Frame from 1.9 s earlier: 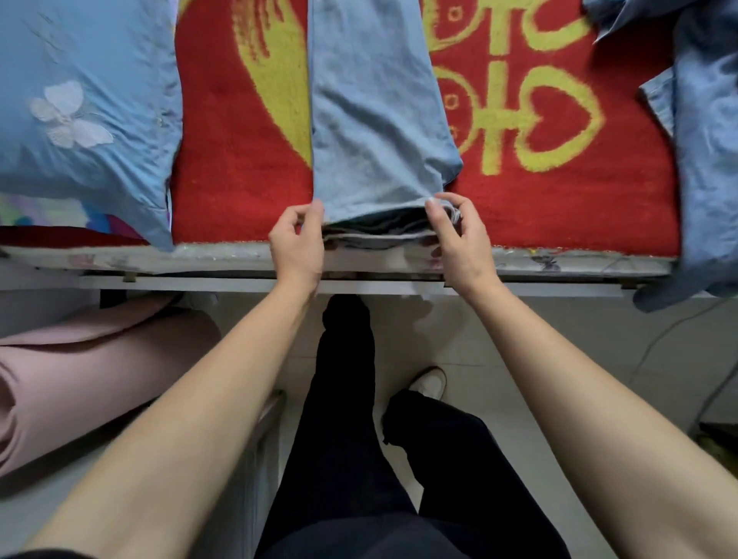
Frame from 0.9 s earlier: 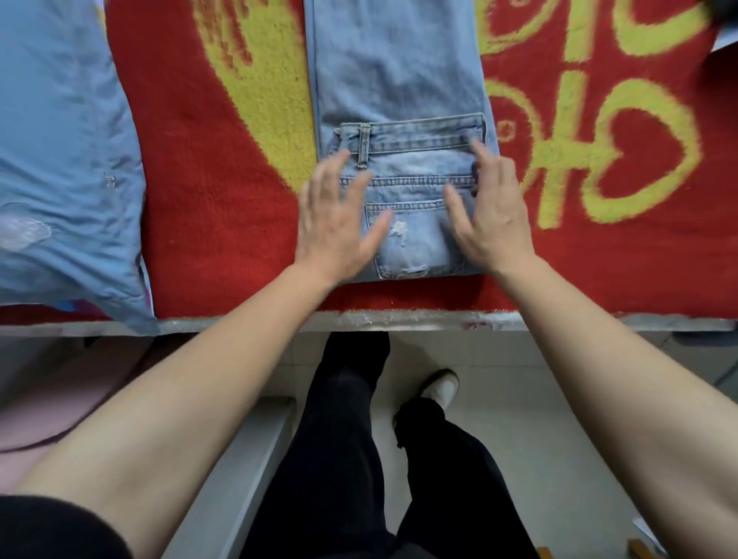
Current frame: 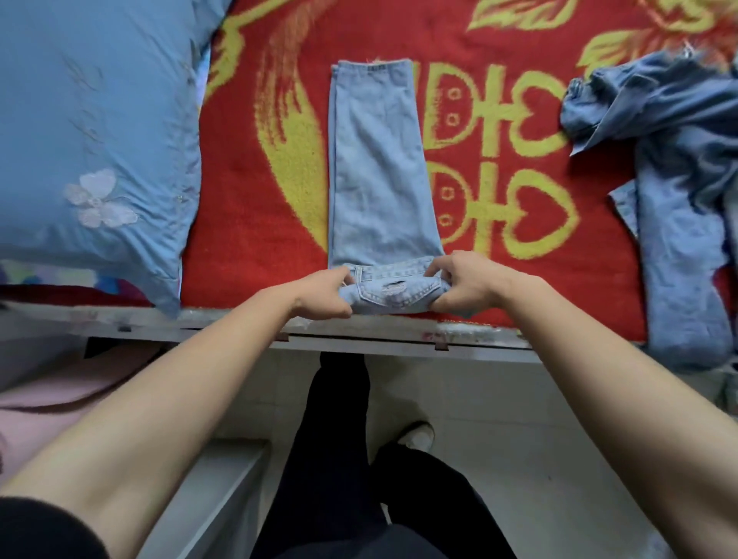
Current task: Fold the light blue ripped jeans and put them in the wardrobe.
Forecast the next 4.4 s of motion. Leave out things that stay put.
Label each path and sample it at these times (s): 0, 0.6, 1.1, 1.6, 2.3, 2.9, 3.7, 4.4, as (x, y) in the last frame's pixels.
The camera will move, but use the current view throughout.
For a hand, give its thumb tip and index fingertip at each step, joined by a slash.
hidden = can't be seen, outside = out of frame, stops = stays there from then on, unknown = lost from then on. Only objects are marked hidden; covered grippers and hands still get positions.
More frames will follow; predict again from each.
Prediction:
light blue ripped jeans: (383, 202) (383, 184) (382, 174) (383, 178) (380, 177) (385, 192) (383, 199) hidden
left hand: (345, 310)/(352, 291) (334, 163)/(332, 171) (339, 141)/(327, 135) (357, 88)/(355, 83) (340, 188)/(351, 175) (357, 164)/(352, 146) (347, 179)/(358, 174) unknown
right hand: (437, 305)/(426, 277) (426, 141)/(439, 141) (415, 139)/(425, 134) (397, 81)/(400, 77) (422, 173)/(419, 169) (398, 174)/(388, 147) (406, 168)/(391, 164) unknown

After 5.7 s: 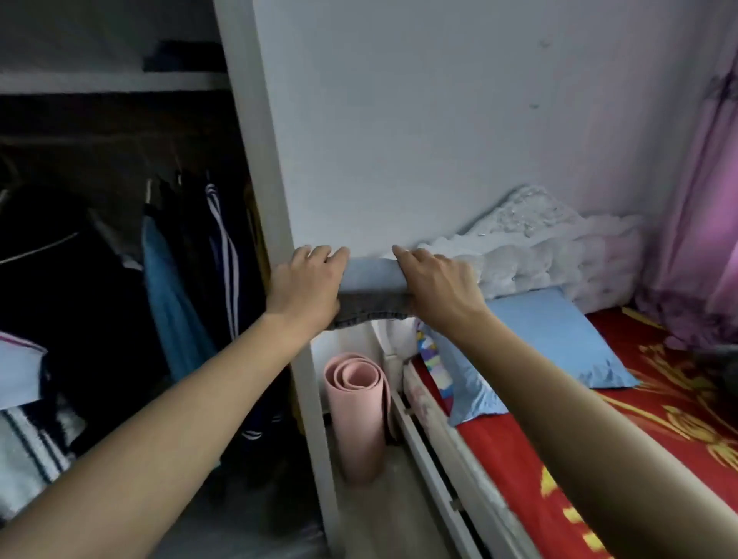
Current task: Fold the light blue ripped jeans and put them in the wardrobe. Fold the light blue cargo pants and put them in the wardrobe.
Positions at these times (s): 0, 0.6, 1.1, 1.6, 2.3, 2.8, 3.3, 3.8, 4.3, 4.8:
light blue ripped jeans: (372, 288) (60, 172) outside outside (84, 78) (76, 79) (35, 68) (35, 68) hidden hidden
left hand: (328, 293)/(339, 251) outside outside outside (40, 89)/(59, 77) (19, 87)/(54, 88) outside (73, 6)/outside (342, 132)/(337, 38) outside
right hand: (409, 291)/(401, 250) (102, 160)/(85, 125) outside outside (113, 89)/(113, 79) (108, 86)/(103, 86) (93, 14)/outside (142, 15)/outside (520, 214)/(591, 83) unknown

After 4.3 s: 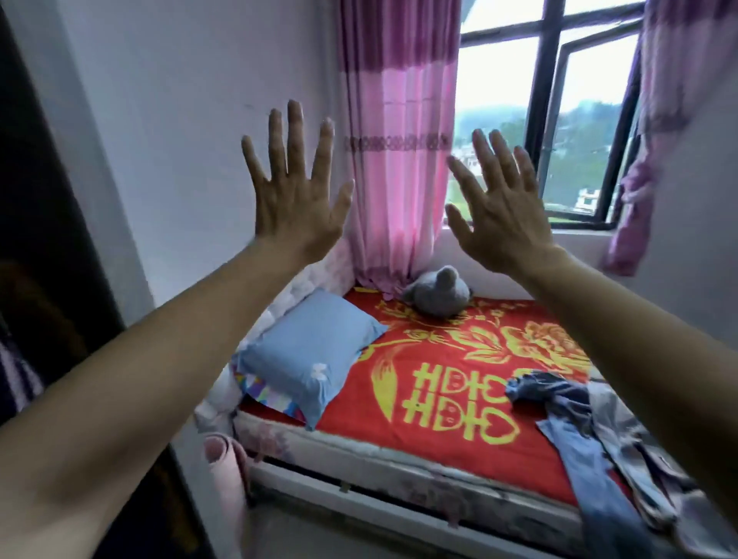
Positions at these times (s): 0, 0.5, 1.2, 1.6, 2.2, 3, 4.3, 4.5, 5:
light blue cargo pants: (574, 436) (574, 436) (574, 436) (574, 436) (574, 436) (573, 440) (532, 256) (533, 252) (511, 360)
left hand: (349, 178)/(322, 120) (597, 253)/(580, 213) (568, 291)/(561, 266) (532, 337)/(524, 314) (499, 391)/(493, 383) (515, 398)/(515, 393) (486, 201)/(489, 194) (484, 198)/(492, 188) (492, 340)/(489, 344)
right hand: (449, 206)/(457, 156) (718, 276)/(736, 235) (636, 291)/(649, 270) (584, 328)/(590, 314) (535, 372)/(544, 359) (541, 389)/(537, 382) (579, 206)/(601, 197) (582, 205)/(603, 201) (558, 339)/(564, 336)

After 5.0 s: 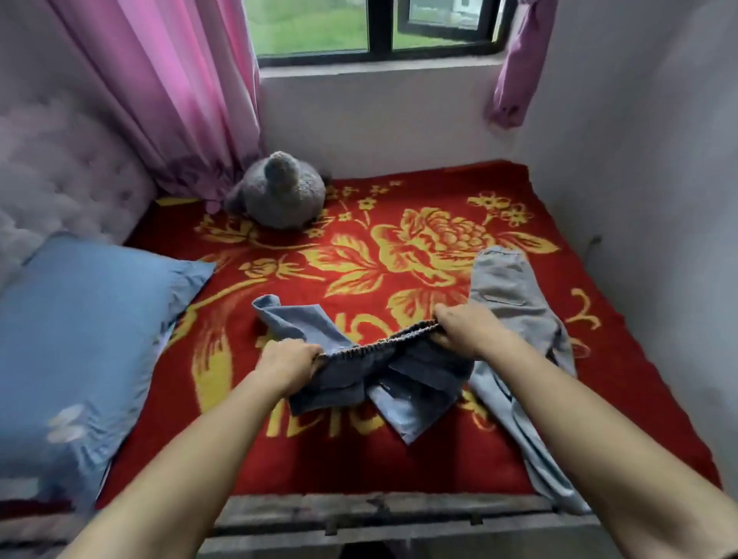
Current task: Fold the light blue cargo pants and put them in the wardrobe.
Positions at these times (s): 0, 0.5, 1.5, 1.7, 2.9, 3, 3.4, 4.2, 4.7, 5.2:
light blue cargo pants: (363, 371) (357, 379) (345, 29) (362, 146) (389, 378) (389, 379) (392, 392) (392, 393) (393, 400) (376, 364)
left hand: (323, 357)/(321, 357) (313, 418)/(310, 412) outside (260, 100)/(288, 83) (355, 466)/(352, 442) (349, 464)/(352, 436) (375, 479)/(353, 470) (432, 441)/(436, 441) (464, 458)/(458, 453) (421, 432)/(417, 430)
right hand: (432, 333)/(442, 320) (441, 408)/(444, 407) outside (466, 75)/(452, 55) (443, 464)/(447, 450) (446, 458)/(435, 436) (448, 490)/(458, 480) (462, 387)/(475, 389) (458, 385)/(463, 382) (425, 346)/(416, 343)

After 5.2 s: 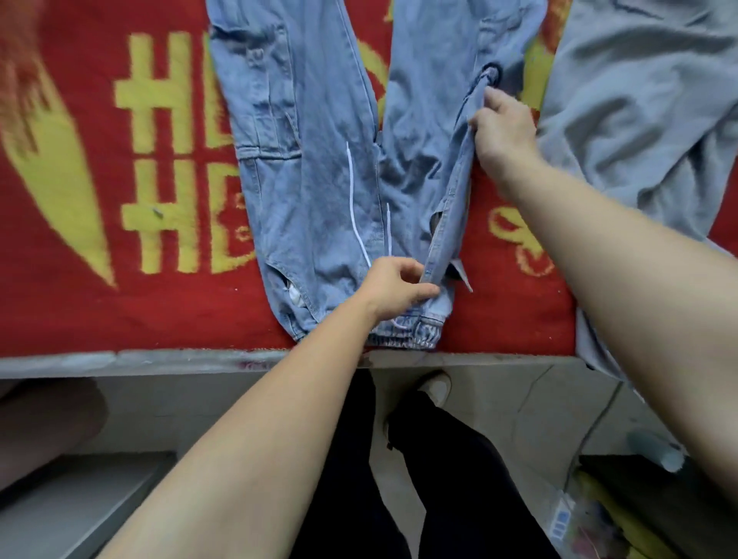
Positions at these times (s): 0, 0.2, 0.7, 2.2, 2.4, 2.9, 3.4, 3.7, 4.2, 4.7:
light blue cargo pants: (357, 161) (317, 155) (316, 176) (308, 175) (320, 171) (310, 146) (324, 160) (305, 131) (307, 125) (296, 59)
left hand: (434, 294)/(428, 293) (336, 283)/(327, 282) (294, 324)/(287, 323) (247, 202)/(245, 223) (263, 217)/(257, 230) (238, 153)/(233, 150) (283, 115)/(278, 121) (244, 90)/(236, 98) (244, 72)/(216, 61) outside
right hand: (471, 123)/(450, 114) (354, 117)/(335, 91) (251, 190)/(252, 159) (344, 116)/(392, 120) (365, 163)/(383, 185) (366, 101)/(390, 72) (308, 16)/(314, 3) outside outside outside

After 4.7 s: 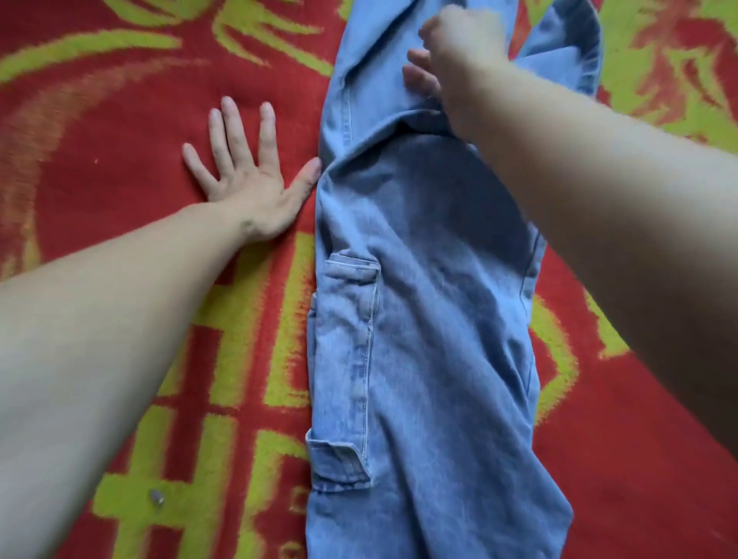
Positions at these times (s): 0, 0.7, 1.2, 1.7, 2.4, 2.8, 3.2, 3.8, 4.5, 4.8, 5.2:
light blue cargo pants: (427, 288) (416, 259) (423, 242) (423, 236) (425, 376) (430, 463) (435, 546) outside outside (455, 508) (448, 473)
left hand: (316, 161)/(263, 106) (313, 147)/(266, 108) (323, 154)/(268, 107) (308, 156)/(265, 104) (292, 186)/(262, 147) outside/(311, 517) outside outside outside outside outside/(383, 530)
right hand: (437, 33)/(417, 30) (502, 87)/(565, 124) (540, 7)/(556, 19) (347, 56)/(372, 5) (413, 291)/(428, 243) (506, 542)/(552, 496) outside outside outside outside/(555, 558) outside/(532, 519)

